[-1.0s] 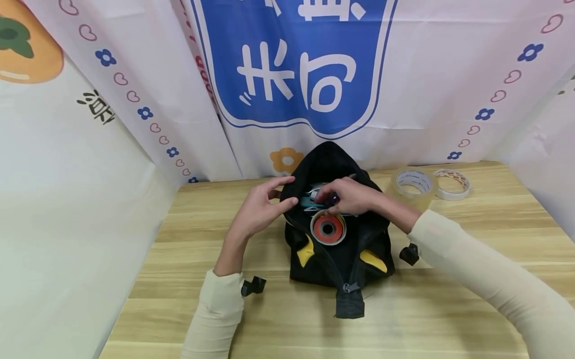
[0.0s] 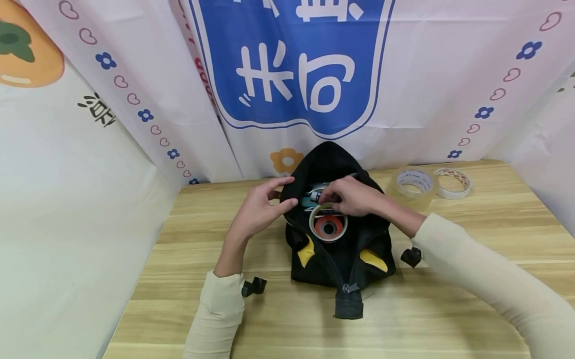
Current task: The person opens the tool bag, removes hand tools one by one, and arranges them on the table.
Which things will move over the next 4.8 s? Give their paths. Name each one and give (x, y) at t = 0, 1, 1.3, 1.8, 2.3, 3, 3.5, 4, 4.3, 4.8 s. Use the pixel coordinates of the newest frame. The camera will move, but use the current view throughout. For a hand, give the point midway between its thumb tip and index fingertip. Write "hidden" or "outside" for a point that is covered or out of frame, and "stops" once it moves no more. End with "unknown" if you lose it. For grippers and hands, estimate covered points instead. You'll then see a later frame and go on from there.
white tape roll with yellow core: (328, 222) (362, 197) (389, 192) (427, 194) (451, 200) (464, 207) (456, 213) stops
right hand: (317, 205) (358, 178) (389, 174) (430, 178) (450, 185) (467, 193) (462, 200) (442, 187) (414, 177) (372, 167)

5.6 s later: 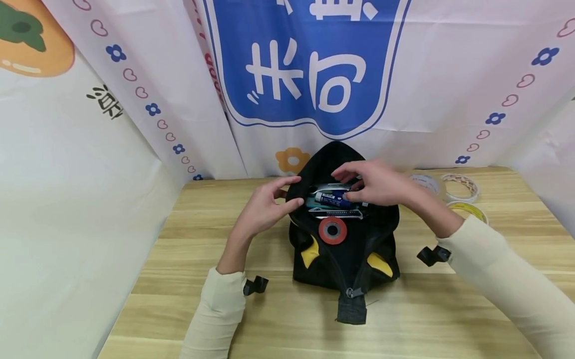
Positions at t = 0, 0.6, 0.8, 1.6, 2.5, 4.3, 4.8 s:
red tape roll: (332, 230) (332, 230) (332, 231) (332, 231) (363, 201) hidden hidden
right hand: (331, 187) (318, 214) (318, 221) (318, 223) (352, 193) unknown

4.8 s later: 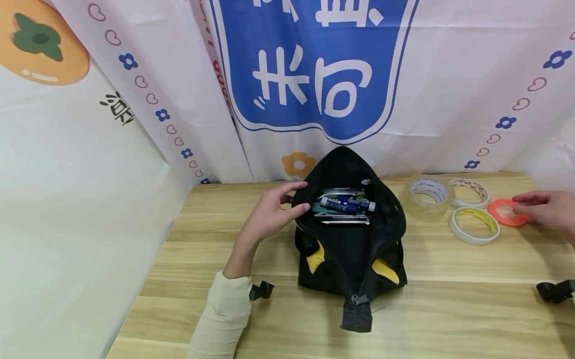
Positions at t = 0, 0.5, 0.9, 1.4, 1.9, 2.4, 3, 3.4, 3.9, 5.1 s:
blue and white glue stick: (339, 204) (339, 204) (339, 204) (339, 204) (339, 204) (339, 204) (339, 204) (339, 204) (335, 205) (354, 198)

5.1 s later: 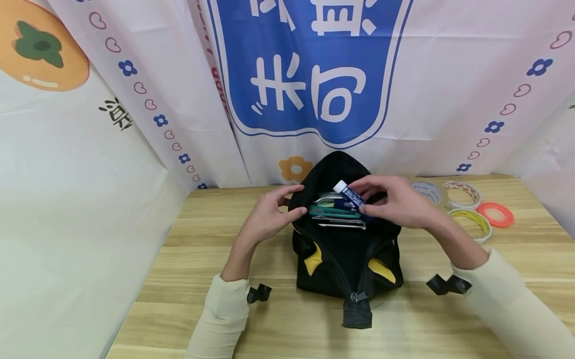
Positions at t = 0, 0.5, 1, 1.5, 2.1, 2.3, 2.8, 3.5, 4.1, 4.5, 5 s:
blue and white glue stick: (351, 197) (404, 201) (431, 222) (424, 238) (422, 249) (422, 248) (411, 249) stops
right hand: (347, 199) (396, 200) (423, 219) (415, 235) (410, 246) (410, 245) (414, 223) (381, 187) (340, 191) (328, 193) (322, 193)

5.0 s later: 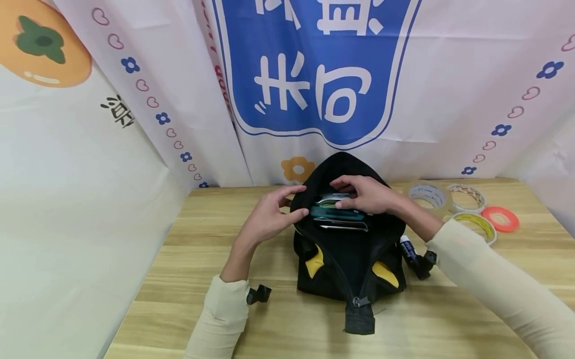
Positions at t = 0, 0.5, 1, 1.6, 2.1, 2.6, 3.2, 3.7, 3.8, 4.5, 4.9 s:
blue and white glue stick: (355, 207) (355, 207) (344, 208) (341, 215) (346, 214) (366, 206) (418, 206) (441, 228) (443, 231) (436, 253) (433, 261)
right hand: (325, 194) (327, 202) (329, 207) (330, 212) (332, 208) (352, 200) (405, 200) (429, 220) (431, 223) (421, 246) (420, 251)

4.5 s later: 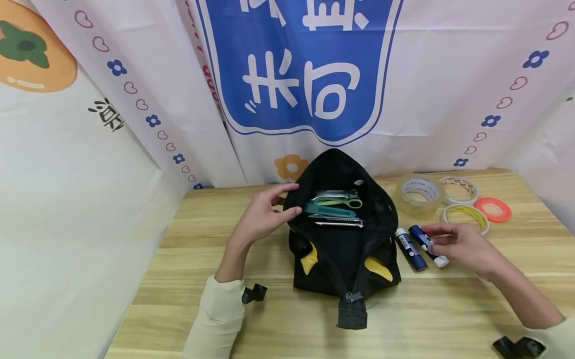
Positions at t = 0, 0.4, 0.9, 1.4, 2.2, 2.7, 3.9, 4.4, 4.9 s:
blue and white glue stick: (429, 246) (426, 254) (423, 255) stops
right hand: (415, 239) (414, 245) (414, 245) (411, 228) (371, 186) (342, 189) (317, 205) (317, 216) (321, 223)

